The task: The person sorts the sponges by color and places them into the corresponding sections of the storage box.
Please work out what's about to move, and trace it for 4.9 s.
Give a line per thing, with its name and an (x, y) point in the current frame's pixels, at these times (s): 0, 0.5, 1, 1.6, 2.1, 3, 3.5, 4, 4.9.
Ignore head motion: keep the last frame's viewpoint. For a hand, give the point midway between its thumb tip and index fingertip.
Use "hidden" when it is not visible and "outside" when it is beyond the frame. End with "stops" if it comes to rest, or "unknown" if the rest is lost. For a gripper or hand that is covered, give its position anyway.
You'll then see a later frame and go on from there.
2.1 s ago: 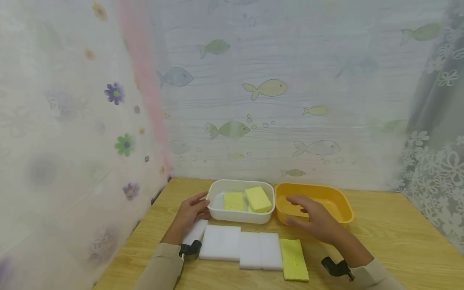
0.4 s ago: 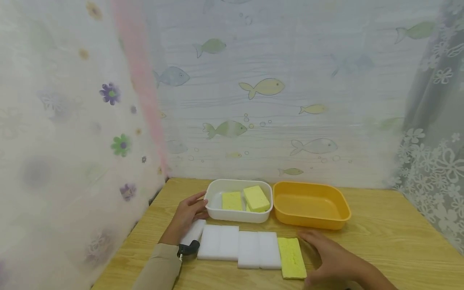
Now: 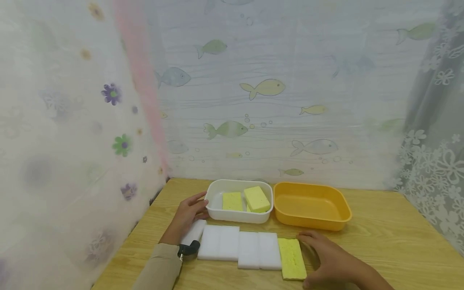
yellow sponge: (292, 259) (294, 263) (293, 260) (283, 240) (270, 220) (253, 197) (244, 193) (235, 189) (232, 189)
right hand: (296, 257) (298, 259) (298, 256) (287, 238) (274, 221) (258, 199) (249, 195) (240, 190) (236, 190)

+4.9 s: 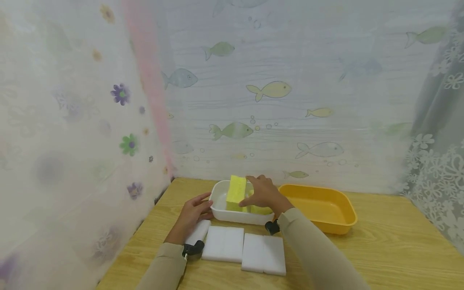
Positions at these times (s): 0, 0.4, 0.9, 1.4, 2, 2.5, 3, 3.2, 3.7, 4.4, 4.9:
yellow sponge: (236, 190) (236, 191) (237, 200) stops
left hand: (210, 197) (210, 197) (210, 197) (210, 197) (210, 197) (210, 197) (210, 197) (210, 197) (210, 196) (232, 193) (269, 234)
right hand: (240, 191) (240, 193) (241, 193) (254, 192) (283, 192) (311, 199) (330, 205) (334, 206) (338, 207) unknown

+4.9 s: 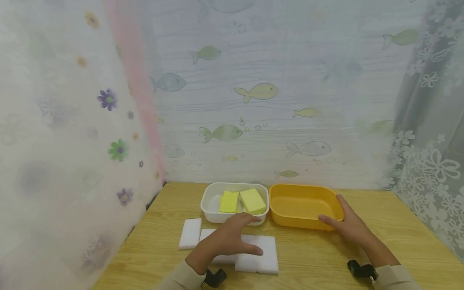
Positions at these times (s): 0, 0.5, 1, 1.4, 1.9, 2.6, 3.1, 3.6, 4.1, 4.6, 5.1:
white sponge: (268, 255) (268, 255) (267, 254) (271, 252) (273, 243) (276, 237) (282, 225) (286, 208) (288, 198) stops
white sponge: (246, 259) (246, 259) (246, 259) (256, 252) (258, 243) (262, 248) stops
left hand: (260, 234) (262, 254) (262, 252) (265, 250) (268, 241) (273, 234) (277, 222) (282, 207) (284, 197) (286, 196) (286, 200)

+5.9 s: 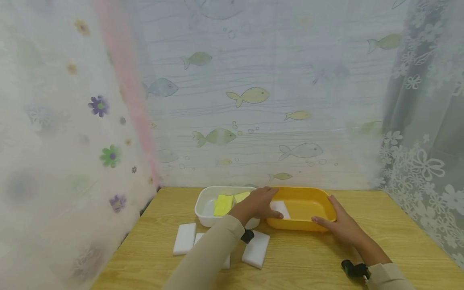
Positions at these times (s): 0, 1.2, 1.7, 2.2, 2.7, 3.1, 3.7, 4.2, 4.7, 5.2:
white sponge: (256, 249) (256, 249) (256, 249) (256, 249) (259, 251) (259, 253) (262, 251) (270, 248) (278, 234) (278, 215)
left hand: (279, 203) (271, 224) (266, 236) (263, 245) (264, 250) (260, 250) (262, 248) (271, 245) (277, 233) (277, 216)

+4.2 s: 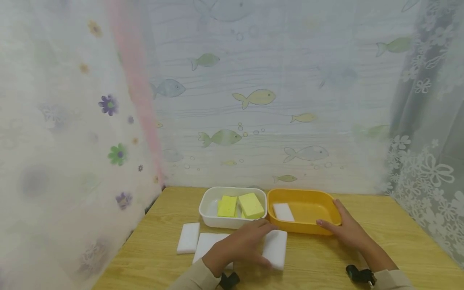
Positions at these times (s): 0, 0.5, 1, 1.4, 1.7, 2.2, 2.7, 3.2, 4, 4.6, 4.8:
white sponge: (275, 249) (283, 235) (283, 216) (283, 205) (281, 199) (283, 196) (283, 200) (284, 202) (285, 203) (281, 210) (281, 210)
left hand: (275, 246) (281, 234) (282, 218) (281, 205) (279, 199) (281, 196) (280, 200) (282, 202) (283, 204) (282, 202) (279, 202)

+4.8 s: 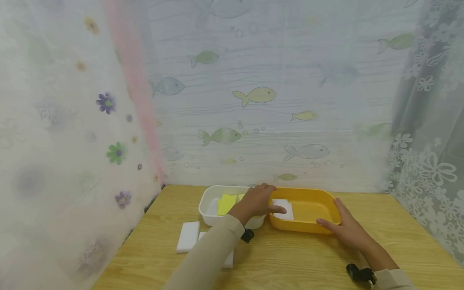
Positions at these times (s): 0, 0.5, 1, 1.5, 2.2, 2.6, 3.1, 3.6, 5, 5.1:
white sponge: (188, 238) (188, 238) (188, 238) (188, 238) (188, 238) (185, 236) (183, 237) (187, 234) (230, 232) (232, 231)
left hand: (279, 201) (267, 202) (250, 207) (221, 218) (196, 234) (188, 234) (186, 232) (190, 229) (230, 225) (232, 224)

